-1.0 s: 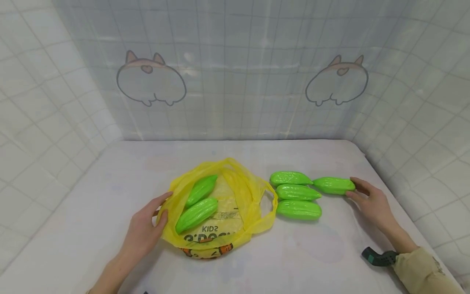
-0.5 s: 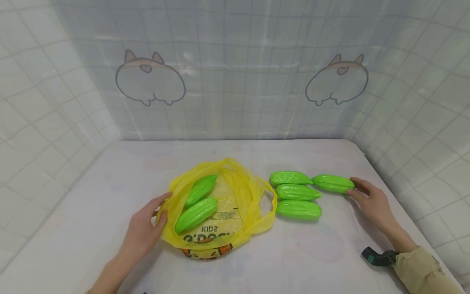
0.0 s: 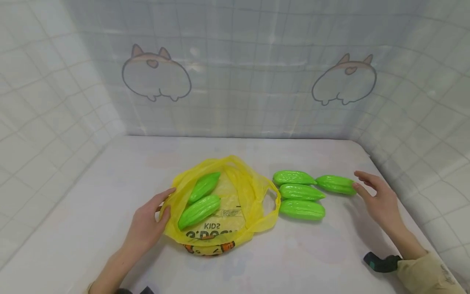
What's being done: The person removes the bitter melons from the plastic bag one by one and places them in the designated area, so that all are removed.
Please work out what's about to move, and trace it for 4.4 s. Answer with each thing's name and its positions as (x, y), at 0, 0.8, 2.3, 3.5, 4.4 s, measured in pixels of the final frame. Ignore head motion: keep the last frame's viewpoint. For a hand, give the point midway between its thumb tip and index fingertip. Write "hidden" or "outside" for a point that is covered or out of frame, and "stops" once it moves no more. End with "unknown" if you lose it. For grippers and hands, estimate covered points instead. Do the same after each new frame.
right hand: (351, 179) (311, 180) (244, 194) (208, 203) (206, 203)

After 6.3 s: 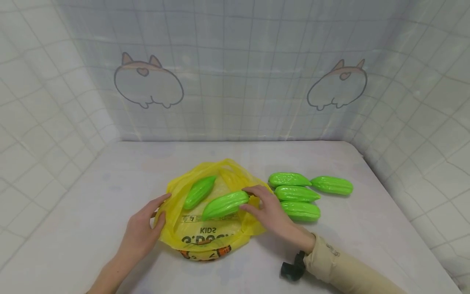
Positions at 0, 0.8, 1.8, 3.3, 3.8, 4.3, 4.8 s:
green bitter melon: (225, 204) (240, 201) (284, 196) (337, 192) (347, 193) (347, 197) (340, 199)
right hand: (234, 200) (250, 198) (296, 195) (353, 194) (364, 197) (364, 200) (355, 203)

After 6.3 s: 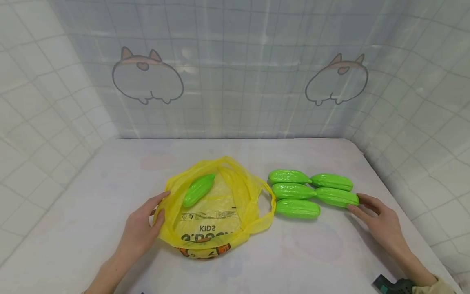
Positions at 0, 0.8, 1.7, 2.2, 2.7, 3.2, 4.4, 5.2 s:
right hand: (352, 200) (340, 194) (281, 188) (253, 185) (226, 182) (213, 179) (199, 183) (201, 187)

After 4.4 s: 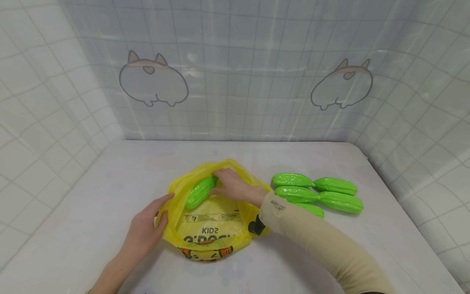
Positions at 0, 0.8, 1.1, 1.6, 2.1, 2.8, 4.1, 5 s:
green bitter melon: (201, 192) (201, 194) (200, 195) (201, 196) (206, 197) (219, 200) (244, 202) (283, 200)
right hand: (203, 184) (204, 188) (205, 189) (206, 192) (214, 193) (228, 198) (256, 201) (296, 202)

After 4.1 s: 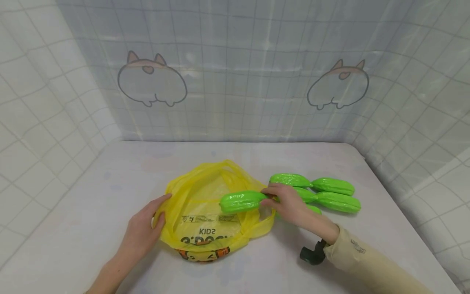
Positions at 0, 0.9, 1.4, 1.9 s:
green bitter melon: (242, 202) (281, 199) (310, 204) (335, 206)
right hand: (254, 201) (294, 201) (325, 207) (351, 214)

